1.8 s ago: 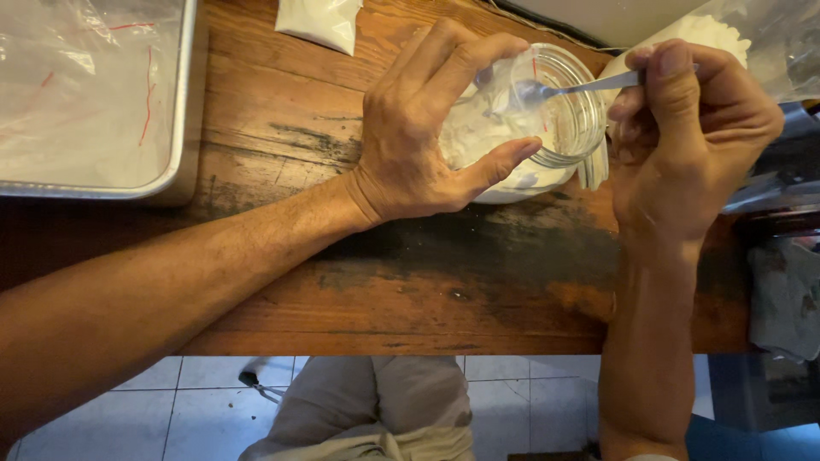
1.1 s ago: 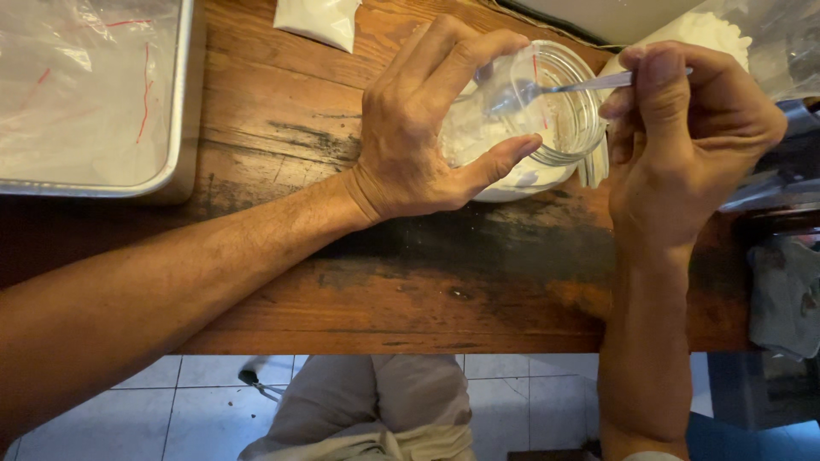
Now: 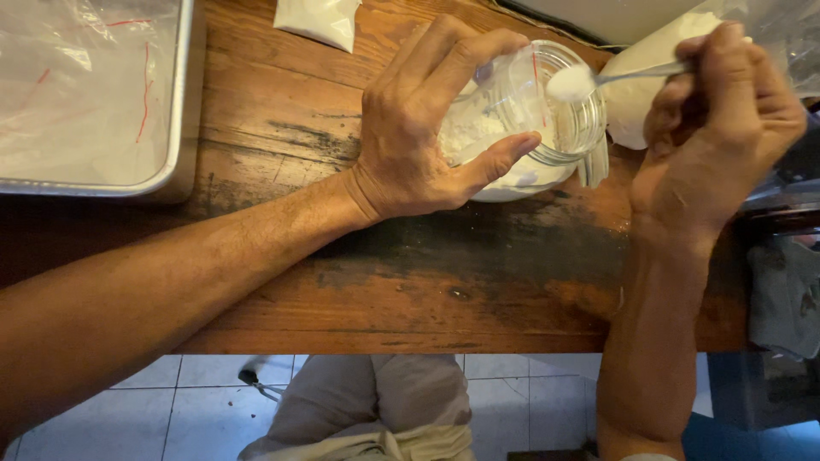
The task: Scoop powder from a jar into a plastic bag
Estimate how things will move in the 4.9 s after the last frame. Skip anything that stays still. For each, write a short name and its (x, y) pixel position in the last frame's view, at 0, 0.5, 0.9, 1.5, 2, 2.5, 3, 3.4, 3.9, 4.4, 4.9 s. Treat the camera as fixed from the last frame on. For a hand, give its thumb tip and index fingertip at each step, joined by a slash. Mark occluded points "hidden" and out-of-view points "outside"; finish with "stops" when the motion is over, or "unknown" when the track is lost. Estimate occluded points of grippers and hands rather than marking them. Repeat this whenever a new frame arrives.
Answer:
small metal spoon: (637, 73) (588, 84) (588, 87) (587, 87) (587, 87) (586, 92) (587, 89) (584, 91) (606, 89) (628, 87) (583, 94)
right hand: (729, 26)/(688, 60) (663, 44)/(626, 65) (665, 46)/(629, 67) (662, 44)/(628, 68) (663, 46)/(626, 67) (662, 49)/(625, 67) (666, 46)/(632, 69) (665, 46)/(633, 65) (560, 83)/(557, 114) (711, 34)/(684, 75) (664, 49)/(629, 75)

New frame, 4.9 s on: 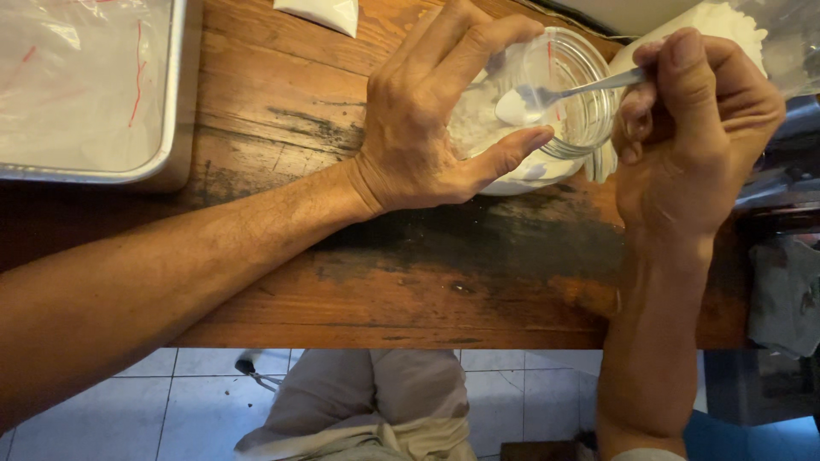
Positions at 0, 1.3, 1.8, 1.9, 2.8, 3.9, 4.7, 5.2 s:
small metal spoon: (598, 85) (604, 76) (607, 78) (606, 84) (574, 106) (605, 81) (599, 87) (615, 67)
right hand: (688, 38)/(647, 66) (692, 37)/(649, 59) (695, 34)/(658, 61) (698, 41)/(670, 63) (592, 65)/(583, 96) (694, 39)/(669, 58) (692, 43)/(658, 60) (692, 33)/(662, 67)

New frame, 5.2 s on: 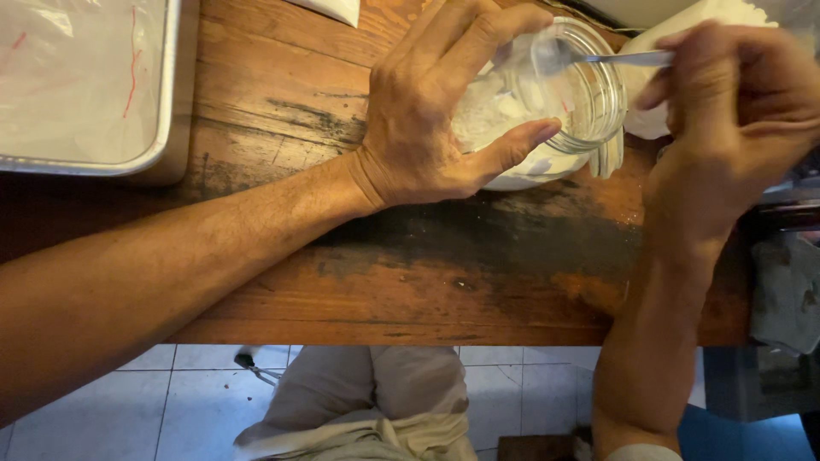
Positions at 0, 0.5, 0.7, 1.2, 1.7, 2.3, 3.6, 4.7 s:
small metal spoon: (625, 59) (661, 52) (592, 94) (596, 93) (660, 58) (615, 66) (615, 71) (578, 89)
right hand: (706, 24)/(673, 58) (776, 11)/(717, 37) (663, 30)/(632, 67) (683, 17)/(643, 60) (772, 15)/(724, 48) (712, 19)/(680, 48) (710, 25)/(671, 57) (672, 57)/(644, 77)

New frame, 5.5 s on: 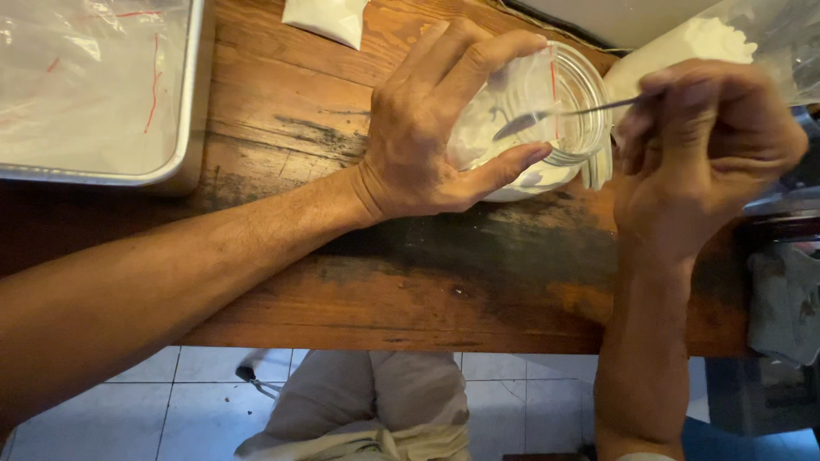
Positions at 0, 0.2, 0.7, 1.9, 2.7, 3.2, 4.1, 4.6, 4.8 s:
small metal spoon: (588, 110) (544, 117) (557, 96) (573, 94) (557, 106) (575, 99) (599, 96) (593, 98) (592, 110)
right hand: (696, 69)/(656, 92) (599, 101)/(577, 102) (611, 88)/(593, 84) (645, 84)/(620, 85) (622, 83)/(590, 93) (648, 72)/(619, 83) (691, 62)/(646, 73) (678, 66)/(637, 79) (672, 74)/(631, 86)

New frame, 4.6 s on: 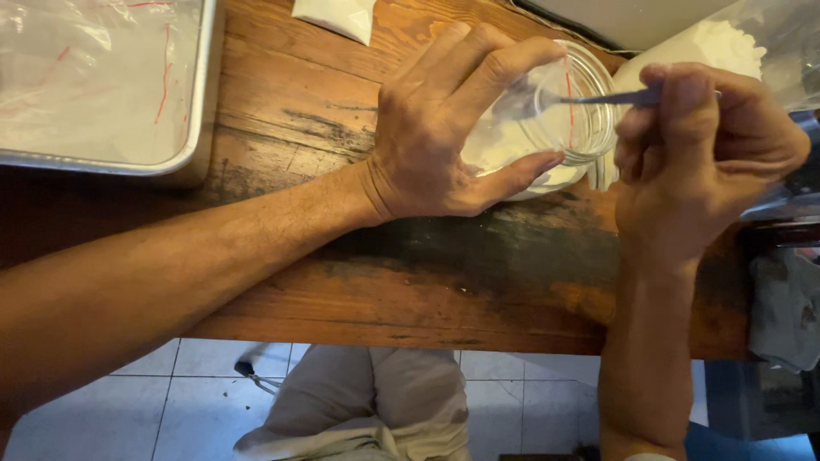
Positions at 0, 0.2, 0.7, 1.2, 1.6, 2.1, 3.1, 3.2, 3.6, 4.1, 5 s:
small metal spoon: (602, 100) (601, 112) (629, 89) (560, 96) stops
small clear zip bag with powder: (520, 117) (519, 116) (498, 80) (499, 78) (517, 101) (519, 134) outside outside outside outside outside
left hand: (569, 146)/(557, 47) (569, 143)/(560, 45) (554, 93)/(536, 13) (557, 94)/(545, 11) (557, 121)/(553, 32) (547, 86)/(524, 75) (439, 29)/(432, 19) (439, 33)/(432, 22) (438, 33)/(435, 22) outside/(455, 2) outside
right hand: (694, 69)/(650, 82) (687, 77)/(644, 88) (730, 37)/(684, 62) (674, 31)/(680, 7) (539, 110)/(620, 28) (567, 95)/(595, 74) outside outside outside outside (760, 78)/(731, 61)

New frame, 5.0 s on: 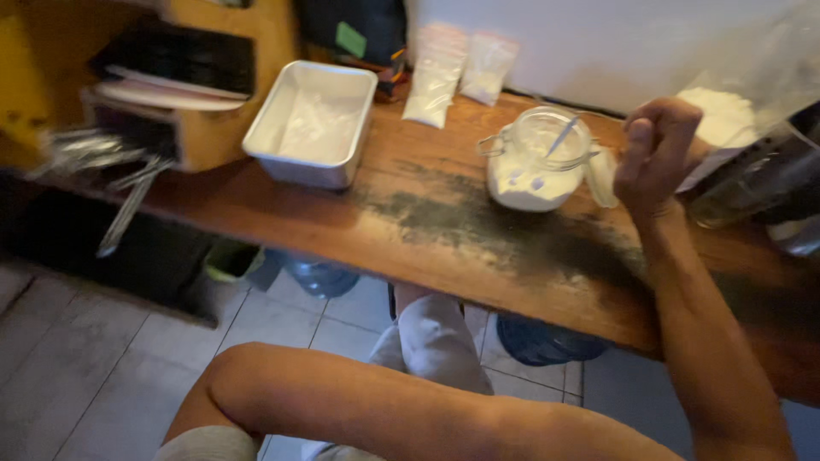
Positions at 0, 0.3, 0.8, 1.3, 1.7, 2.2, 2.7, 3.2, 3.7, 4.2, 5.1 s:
empty clear zip bag: hidden hidden hidden hidden (336, 100) (336, 108) (345, 95) (583, 45) (554, 83) (538, 93) (534, 90)
left hand: (578, 340)/(616, 343) (489, 315)/(525, 310) (326, 103)/(320, 87) (310, 115)/(331, 115) (331, 94)/(334, 95) (351, 95)/(340, 96) (349, 78)/(342, 70) (579, 41)/(561, 43) (555, 79)/(554, 74) (555, 81)/(544, 87) (563, 78)/(526, 87)
right hand: (648, 120)/(644, 117) (631, 119)/(630, 119) (592, 116)/(584, 94) (658, 149)/(643, 90) (629, 141)/(609, 95) (621, 143)/(604, 94) (613, 143)/(598, 98) (621, 53)/(625, 9) (587, 62)/(581, 57) (568, 73)/(565, 70) (551, 86)/(553, 85)

